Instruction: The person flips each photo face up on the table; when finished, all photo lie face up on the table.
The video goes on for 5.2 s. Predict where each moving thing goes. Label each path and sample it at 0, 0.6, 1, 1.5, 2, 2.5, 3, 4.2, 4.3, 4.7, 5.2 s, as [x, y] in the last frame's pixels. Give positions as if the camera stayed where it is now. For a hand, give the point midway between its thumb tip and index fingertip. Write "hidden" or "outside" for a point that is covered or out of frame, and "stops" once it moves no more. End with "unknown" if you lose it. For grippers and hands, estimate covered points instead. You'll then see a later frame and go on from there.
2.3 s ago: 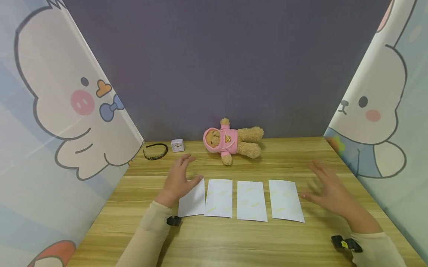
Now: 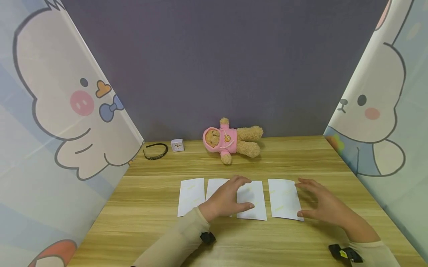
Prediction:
left hand: [253, 197] [266, 203] [269, 204] [272, 208] [276, 213] [276, 215] [277, 216] [279, 218] [279, 217] [279, 212] [279, 204]
right hand: [299, 203] [298, 207] [298, 211] [297, 213] [296, 215] [296, 215] [295, 214] [299, 216] [299, 215] [300, 213] [298, 209]

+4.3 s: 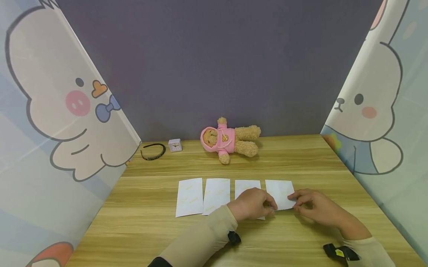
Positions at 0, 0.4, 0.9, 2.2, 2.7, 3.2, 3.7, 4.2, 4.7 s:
autumn forest stream photo: [282, 195] [281, 194] [282, 191] [289, 189] [288, 186] [289, 185] [289, 183] [287, 181] [287, 179]
left hand: [277, 216] [277, 211] [277, 204] [278, 188] [276, 186] [275, 189] [277, 192] [276, 195] [277, 196]
right hand: [297, 215] [299, 212] [297, 208] [306, 199] [304, 195] [304, 194] [304, 193] stops

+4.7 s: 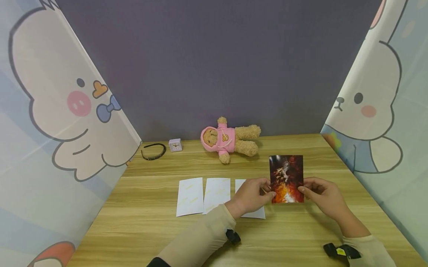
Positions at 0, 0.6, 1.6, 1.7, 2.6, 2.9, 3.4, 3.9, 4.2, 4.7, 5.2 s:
autumn forest stream photo: [287, 179] [287, 179] [289, 180] [289, 183] [286, 193] [286, 196] [283, 190] [285, 185] stops
left hand: [277, 195] [277, 194] [272, 190] [272, 189] [273, 188] [274, 188] [270, 184] [268, 183] stops
right hand: [305, 189] [305, 189] [307, 188] [308, 186] stops

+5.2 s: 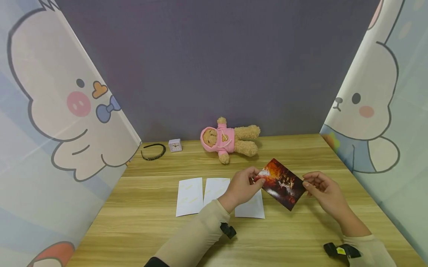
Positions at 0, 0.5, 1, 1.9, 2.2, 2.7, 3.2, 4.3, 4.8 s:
autumn forest stream photo: [282, 183] [280, 187] [280, 188] [284, 177] [286, 176] [285, 175] [284, 175] [284, 182] [285, 188]
left hand: [266, 182] [267, 182] [267, 182] [271, 186] [272, 189] [272, 187] [272, 182] [275, 189] [276, 197]
right hand: [308, 184] [304, 186] [303, 191] [304, 191] [304, 191] [304, 190] [304, 186] [303, 185] [302, 189]

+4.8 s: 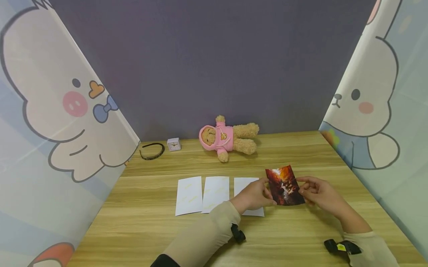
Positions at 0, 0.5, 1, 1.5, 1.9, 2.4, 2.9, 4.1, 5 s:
left hand: [276, 195] [276, 198] [277, 199] [278, 195] [272, 190] [254, 190] [239, 200] [238, 209] [243, 213]
right hand: [302, 187] [301, 191] [301, 195] [302, 192] [300, 184] [284, 187] [269, 199] [256, 211] [256, 213]

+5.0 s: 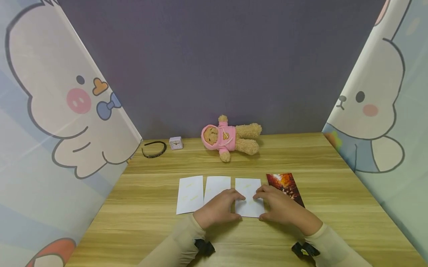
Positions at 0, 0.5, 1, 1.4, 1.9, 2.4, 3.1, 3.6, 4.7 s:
pink and black photo: [249, 197] [250, 197] [250, 197] [250, 196] [249, 193] [248, 190] [248, 189] [248, 190] [248, 186]
left hand: [244, 213] [243, 214] [243, 216] [244, 213] [244, 207] [242, 198] [239, 194] stops
right hand: [257, 213] [257, 215] [258, 215] [258, 215] [258, 213] [262, 203] [263, 197] [264, 196] [262, 191]

